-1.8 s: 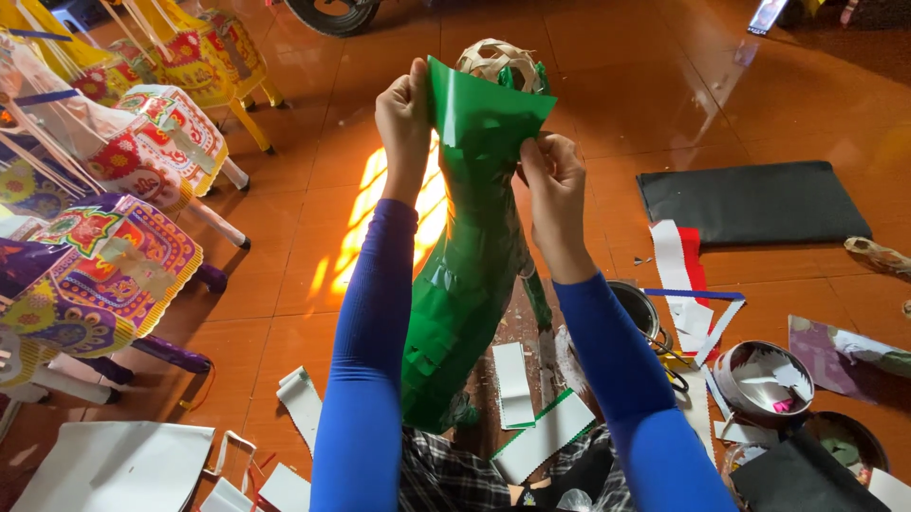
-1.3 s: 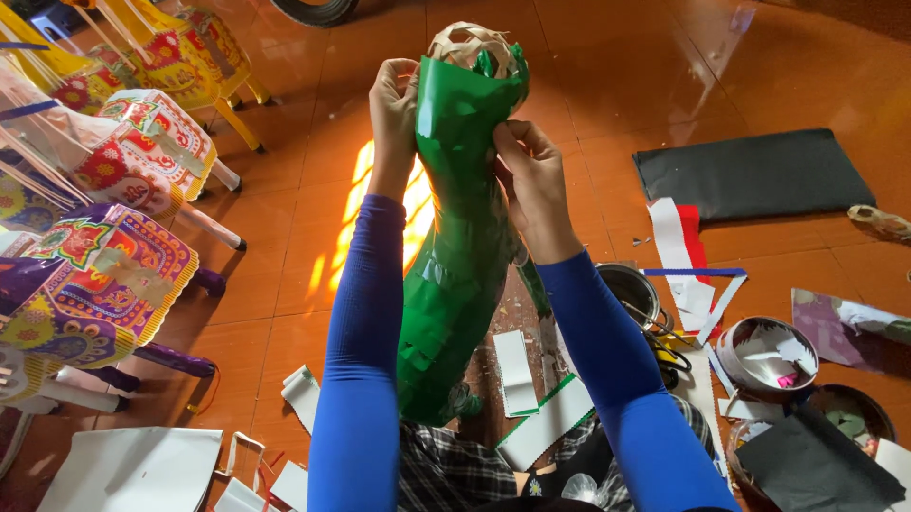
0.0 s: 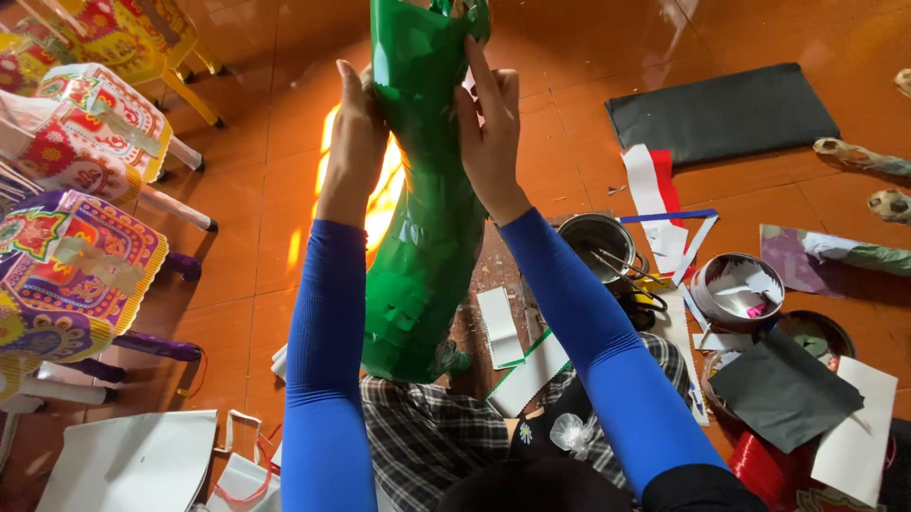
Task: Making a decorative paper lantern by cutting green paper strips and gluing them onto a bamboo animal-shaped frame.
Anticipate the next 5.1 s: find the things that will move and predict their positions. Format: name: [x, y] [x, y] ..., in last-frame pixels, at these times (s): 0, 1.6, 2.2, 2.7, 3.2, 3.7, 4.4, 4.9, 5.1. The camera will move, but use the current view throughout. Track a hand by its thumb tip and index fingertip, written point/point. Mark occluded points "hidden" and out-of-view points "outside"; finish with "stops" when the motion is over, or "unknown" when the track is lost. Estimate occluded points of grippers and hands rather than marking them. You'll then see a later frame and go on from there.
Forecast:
green paper-covered bamboo horse: [434, 192] [398, 254] [370, 268] [382, 258] [429, 197] [452, 172] [463, 196] [455, 221] [455, 221]
left hand: [341, 67]/[396, 66] [487, 239]/[462, 229] [466, 249]/[453, 242] [463, 288]/[468, 279] [453, 322]/[433, 285] [431, 269]/[419, 243] [427, 266]/[414, 232] [520, 403]/[495, 381] [517, 399]/[500, 381]

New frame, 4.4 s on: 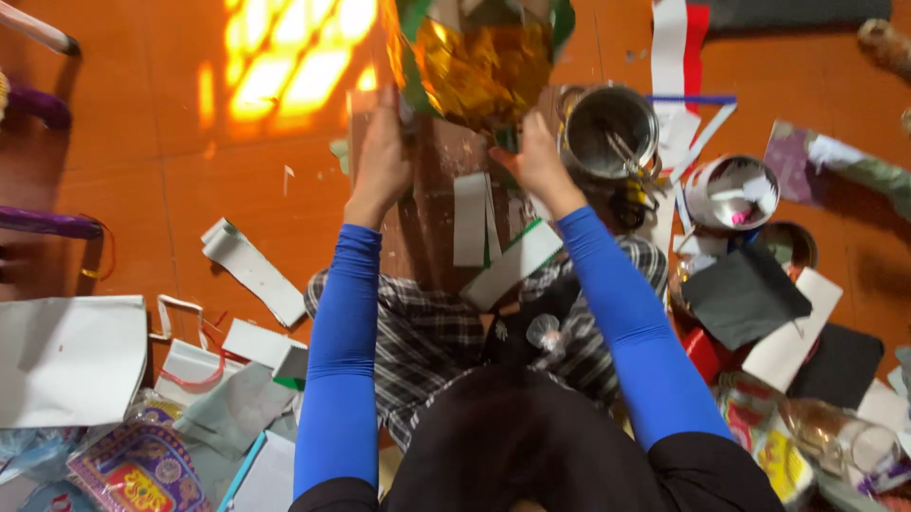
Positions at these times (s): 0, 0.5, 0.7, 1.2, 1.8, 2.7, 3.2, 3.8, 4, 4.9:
green paper-covered bamboo horse: [470, 50] [456, 90] stops
green paper strip with white back: [470, 219] [470, 219] [470, 219] [466, 210] [420, 210] [410, 198] [418, 201] [415, 191] [403, 206] [459, 81]
thin wooden glue stick: [626, 159] [625, 142] [614, 169] [578, 188] [485, 226] [470, 264] [446, 180] [460, 182] [610, 141] [610, 141]
left hand: [407, 144]/[392, 96] [493, 290]/[469, 266] [489, 283]/[474, 265] [473, 274]/[479, 264] [444, 238]/[451, 235] [437, 233]/[452, 230] [438, 234]/[448, 232] [428, 244]/[437, 230] [411, 218]/[414, 208] [249, 97]/[233, 77]
right hand: [502, 143]/[519, 101] [638, 175]/[638, 169] [628, 194]/[633, 177] [585, 203]/[569, 210] [523, 251]/[516, 233] [500, 300]/[490, 281] [472, 217]/[460, 195] [482, 217]/[478, 195] [582, 218]/[581, 205] outside

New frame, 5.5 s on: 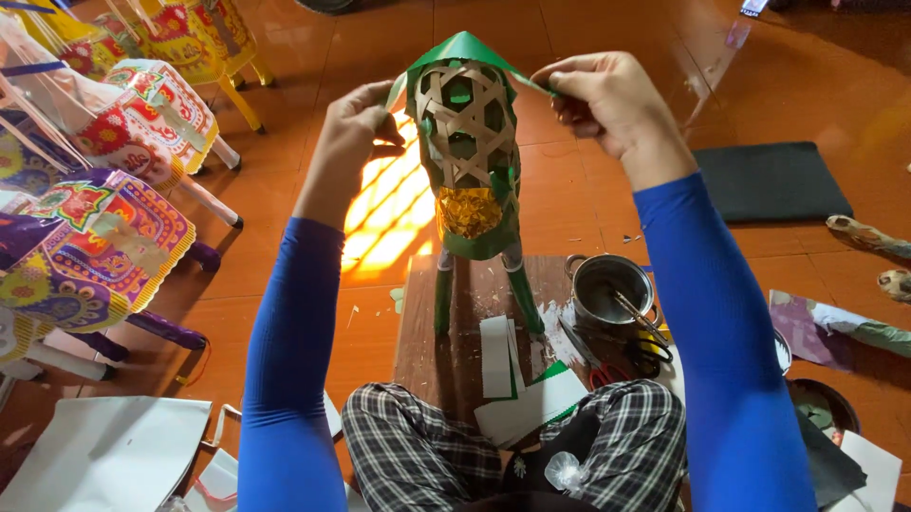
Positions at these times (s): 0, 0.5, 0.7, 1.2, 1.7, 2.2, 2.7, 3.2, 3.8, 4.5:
green paper strip with white back: [495, 357] [495, 357] [495, 357] [495, 357] [492, 362] [493, 372] [485, 375] stops
thin wooden glue stick: [633, 313] [633, 313] [633, 313] [633, 313] [633, 313] [634, 314] [591, 346] [551, 404] [494, 401] [482, 359]
left hand: [383, 106]/[400, 87] [425, 128]/[434, 105] [426, 132]/[436, 111] [426, 229]/[438, 217] [500, 398]/[473, 400] [481, 393]/[471, 386] [475, 396]/[467, 395] [481, 392]/[483, 392] [486, 395]/[494, 393] [475, 388]/[487, 391]
right hand: [554, 76]/[540, 79] [525, 124]/[512, 118] [524, 126]/[511, 116] [538, 229]/[536, 221] [550, 398]/[546, 384] [657, 338]/[659, 334] [598, 372]/[586, 373] [570, 409]/[561, 404] [529, 439]/[519, 419] [518, 393]/[507, 371]

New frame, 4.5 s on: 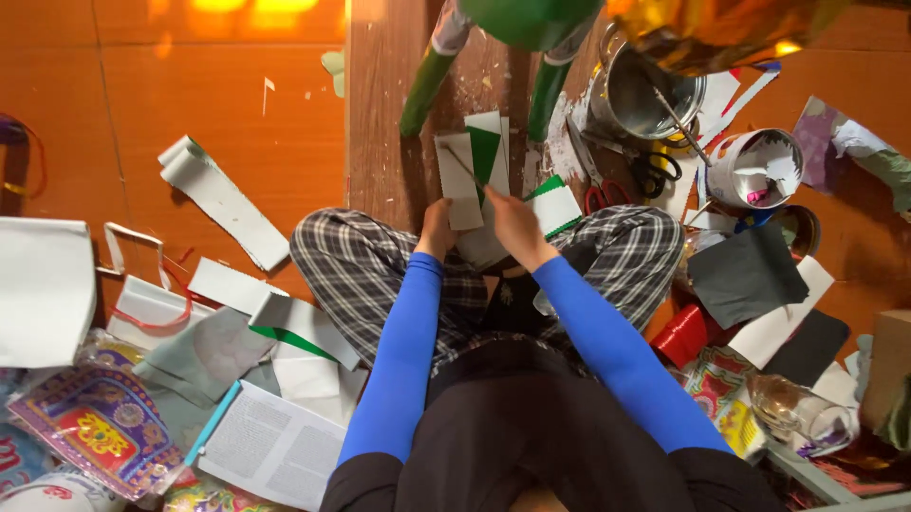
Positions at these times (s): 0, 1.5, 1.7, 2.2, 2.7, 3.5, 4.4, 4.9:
green paper strip with white back: [458, 181] [487, 227] [470, 283] hidden hidden hidden hidden hidden
thin wooden glue stick: [467, 169] [652, 122] stops
left hand: [449, 195]/[460, 196] [471, 174]/[490, 174] [466, 193]/[448, 164] [424, 92]/[450, 77] unknown
right hand: [507, 209]/[495, 184] [518, 203]/[511, 196] [538, 197]/[534, 191] outside unknown

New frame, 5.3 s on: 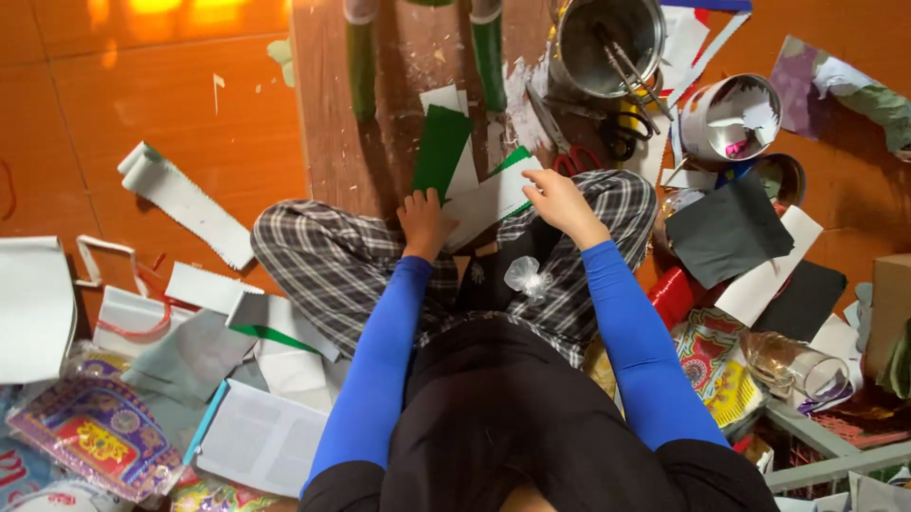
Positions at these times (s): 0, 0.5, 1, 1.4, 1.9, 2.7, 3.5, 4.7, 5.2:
green paper strip with white back: [440, 152] [433, 161] [438, 166] [421, 171] [421, 172] [430, 157] [419, 161] [434, 163] [458, 82]
thin wooden glue stick: [626, 78] [609, 65] [568, 109] [572, 127] [453, 166] [443, 239] [434, 126] [609, 90] [609, 90]
left hand: [453, 219]/[433, 196] [435, 217]/[440, 206] [444, 229]/[447, 220] [414, 203]/[413, 197] [426, 210]/[426, 201] [429, 201]/[434, 196] [418, 196]/[433, 193] [404, 162]/[419, 168] [273, 120]/[275, 89]
right hand: [525, 186]/[526, 169] [612, 94]/[612, 82] [576, 157]/[584, 141] [579, 148]/[560, 154] [490, 197]/[476, 176] [491, 270]/[479, 252] [458, 163]/[448, 136] [459, 169]/[453, 161] [719, 21]/[659, 14]

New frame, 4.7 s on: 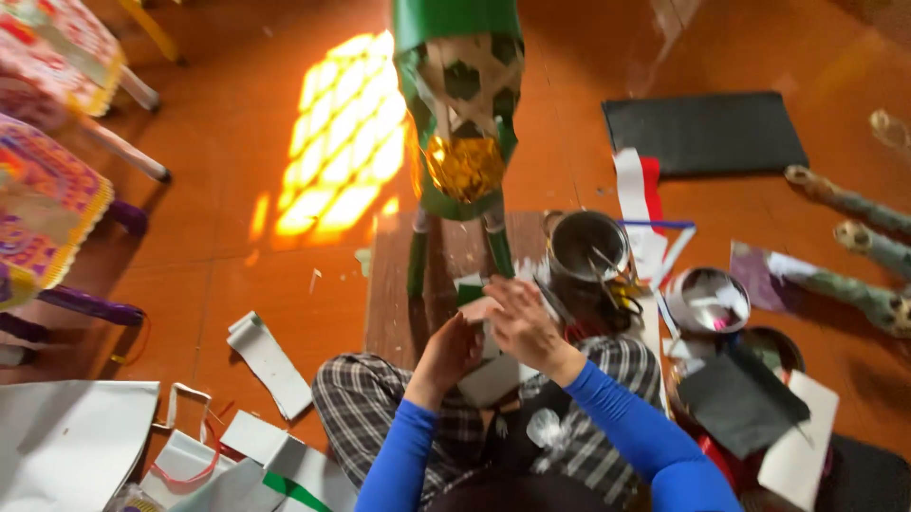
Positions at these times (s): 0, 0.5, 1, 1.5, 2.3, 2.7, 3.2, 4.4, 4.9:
green paper-covered bamboo horse: [461, 121] [461, 121] [461, 121] [461, 121] [461, 121] [461, 121] [461, 121] [499, 151] [467, 171]
green paper strip with white back: [480, 309] [511, 247] [506, 76] [504, 69] [515, 71] [495, 73] [467, 110] stops
left hand: [455, 313]/[467, 319] [388, 258]/[396, 239] [339, 32]/[375, 69] [386, 26]/[418, 17] [417, 36]/[412, 15] [438, 116]/[427, 79] [407, 144]/[395, 108] [425, 249]/[427, 230] [436, 262]/[427, 246]
right hand: [499, 310]/[495, 303] [626, 194]/[602, 194] [600, 33]/[575, 78] [565, 25]/[534, 32] [549, 53]/[542, 23] [517, 103]/[529, 51] [516, 160]/[515, 144] [509, 242]/[520, 215] [500, 247]/[509, 222]

